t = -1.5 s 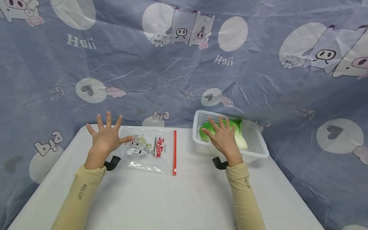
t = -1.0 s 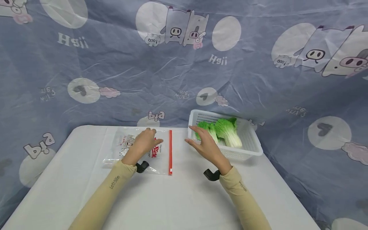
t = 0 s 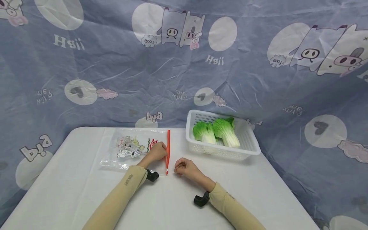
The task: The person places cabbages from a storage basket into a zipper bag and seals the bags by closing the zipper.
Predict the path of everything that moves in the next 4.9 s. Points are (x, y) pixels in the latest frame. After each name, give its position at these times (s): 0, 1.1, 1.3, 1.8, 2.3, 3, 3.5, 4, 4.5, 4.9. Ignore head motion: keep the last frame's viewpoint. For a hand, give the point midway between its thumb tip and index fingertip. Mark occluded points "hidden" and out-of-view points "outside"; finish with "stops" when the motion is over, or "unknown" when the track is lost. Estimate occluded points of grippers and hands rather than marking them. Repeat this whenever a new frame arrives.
clear zipper bag with red seal: (137, 151) (128, 148) (127, 148) (130, 145) (131, 146) (127, 151) (125, 152) stops
left hand: (169, 153) (158, 143) (155, 140) (146, 134) (138, 132) (148, 141) (149, 141) stops
right hand: (180, 170) (165, 148) (164, 148) (165, 149) (167, 152) (166, 148) (179, 138) (209, 129) (212, 134) (211, 135)

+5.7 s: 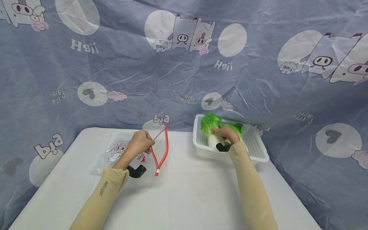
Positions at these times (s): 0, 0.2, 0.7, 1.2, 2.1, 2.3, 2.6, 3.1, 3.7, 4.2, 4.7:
clear zipper bag with red seal: (132, 154) (132, 154) (132, 153) (132, 152) (133, 148) (133, 147) (134, 148) (133, 152) (133, 156) (132, 157) (127, 166)
small napa cabbage: (213, 128) (214, 125) (212, 122) (197, 124) (172, 136) (172, 137) (170, 140) (164, 148) (162, 153) (161, 154) (159, 159)
left hand: (157, 144) (157, 143) (157, 141) (157, 141) (157, 139) (157, 140) (158, 139) (161, 138) (162, 137) (160, 138) (159, 140)
right hand: (219, 133) (220, 131) (219, 124) (204, 127) (178, 139) (177, 142) (176, 145) (170, 151) (167, 153) (167, 152) (164, 158)

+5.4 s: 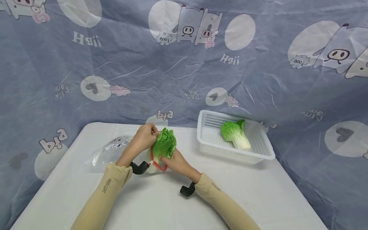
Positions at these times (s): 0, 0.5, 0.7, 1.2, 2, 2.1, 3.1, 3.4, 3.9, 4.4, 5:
clear zipper bag with red seal: (128, 153) (130, 150) (130, 150) (125, 162) (127, 147) (127, 147) (133, 161) (138, 160) (138, 159) (140, 158) (151, 154)
small napa cabbage: (160, 149) (160, 149) (161, 149) (155, 155) (160, 149) (161, 150) (156, 157) (160, 157) (159, 157) (158, 157) (158, 152)
left hand: (160, 134) (161, 135) (164, 136) (162, 134) (169, 137) (168, 136) (163, 131) (169, 137) (168, 135) (167, 134) (163, 128)
right hand: (165, 150) (163, 147) (165, 144) (161, 155) (161, 151) (162, 150) (162, 151) (166, 153) (169, 149) (179, 146) (179, 146)

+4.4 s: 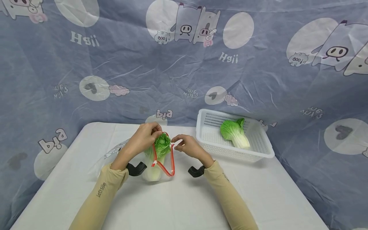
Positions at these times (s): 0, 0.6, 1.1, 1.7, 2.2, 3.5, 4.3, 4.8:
clear zipper bag with red seal: (139, 157) (149, 154) (162, 145) (169, 139) (172, 134) (173, 126) (177, 124) (178, 122)
small napa cabbage: (157, 157) (157, 151) (167, 143) (173, 137) (178, 129) (179, 122) stops
left hand: (166, 134) (162, 127) (158, 131) (160, 143) (156, 126) (149, 102) (152, 95) (156, 90)
right hand: (177, 145) (178, 145) (186, 134) (193, 127) (202, 122) (215, 111) (220, 106) (219, 101)

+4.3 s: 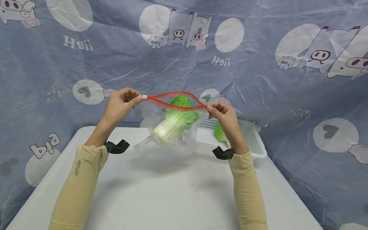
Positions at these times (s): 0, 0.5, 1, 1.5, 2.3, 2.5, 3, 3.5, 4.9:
clear zipper bag with red seal: (171, 125) (172, 124) (173, 125) (162, 126) (146, 147) (147, 147) (151, 147) (150, 148) (153, 152)
small napa cabbage: (175, 121) (174, 122) (174, 125) (163, 130) (149, 149) (149, 149) (151, 151) (150, 150) (154, 154)
left hand: (145, 97) (149, 93) (153, 94) (144, 98) (133, 138) (142, 139) (155, 135) (149, 131) (157, 139)
right hand: (212, 108) (211, 102) (208, 101) (198, 107) (175, 124) (175, 126) (178, 127) (180, 130) (236, 133)

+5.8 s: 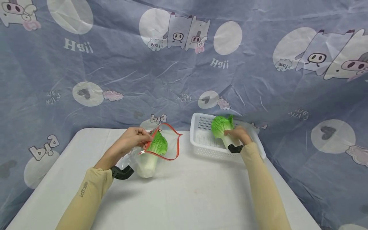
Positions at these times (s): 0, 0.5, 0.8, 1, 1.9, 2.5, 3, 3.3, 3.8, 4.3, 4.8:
clear zipper bag with red seal: (151, 152) (151, 152) (151, 152) (151, 152) (148, 154) (144, 156) (143, 157) (142, 156) (142, 156) (141, 155) (147, 153)
small napa cabbage: (152, 155) (152, 154) (152, 154) (152, 154) (147, 164) (141, 168) hidden hidden hidden hidden hidden
large napa cabbage: (225, 131) (222, 118) (214, 113) (206, 113) (166, 131) (156, 140) (152, 147) (153, 148) (155, 150) (153, 151) (157, 149)
left hand: (155, 139) (155, 139) (155, 138) (155, 138) (152, 136) (148, 135) (147, 135) (145, 135) (144, 135) (142, 134) (140, 150)
right hand: (233, 134) (229, 118) (219, 115) (209, 116) (171, 133) (163, 143) (161, 151) (169, 147) (183, 139) (178, 142) (182, 136)

